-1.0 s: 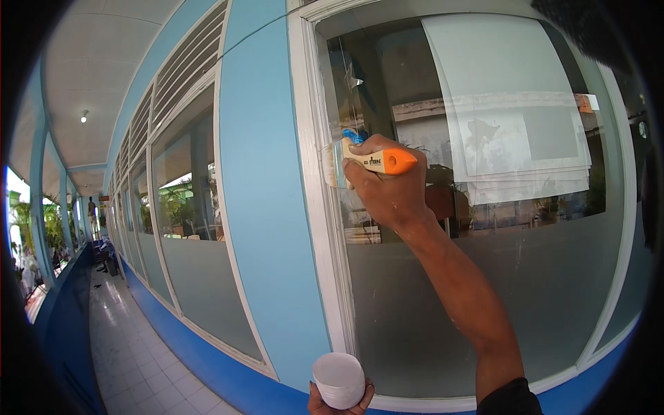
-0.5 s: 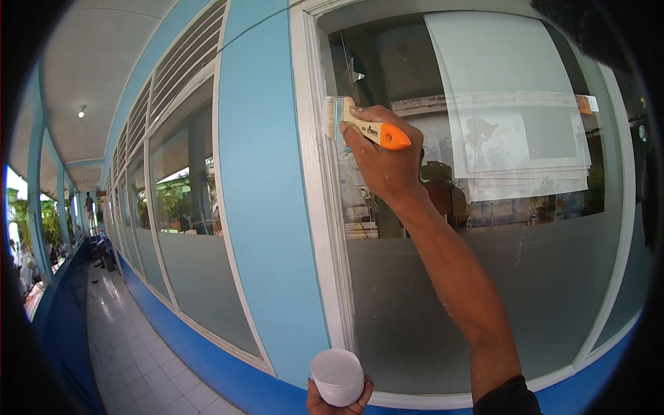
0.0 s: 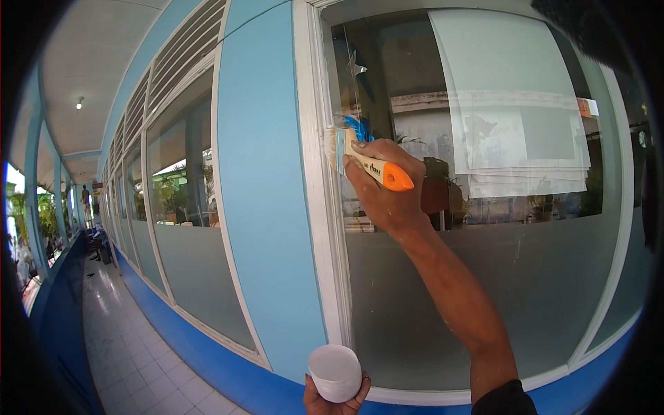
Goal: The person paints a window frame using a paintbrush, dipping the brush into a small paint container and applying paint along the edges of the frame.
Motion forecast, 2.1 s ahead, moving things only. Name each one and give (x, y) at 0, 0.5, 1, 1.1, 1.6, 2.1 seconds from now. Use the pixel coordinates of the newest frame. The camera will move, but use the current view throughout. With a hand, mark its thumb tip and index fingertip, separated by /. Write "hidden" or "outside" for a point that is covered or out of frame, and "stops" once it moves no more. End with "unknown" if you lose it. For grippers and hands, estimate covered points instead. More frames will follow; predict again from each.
paintbrush with orange-tipped wooden handle: (365, 162) (381, 174) (367, 159) (367, 169) (370, 224) (377, 172)
right hand: (353, 160)/(360, 153) (364, 174)/(372, 163) (354, 158)/(361, 147) (355, 168)/(363, 158) (358, 225)/(368, 218) (365, 176)/(373, 165)

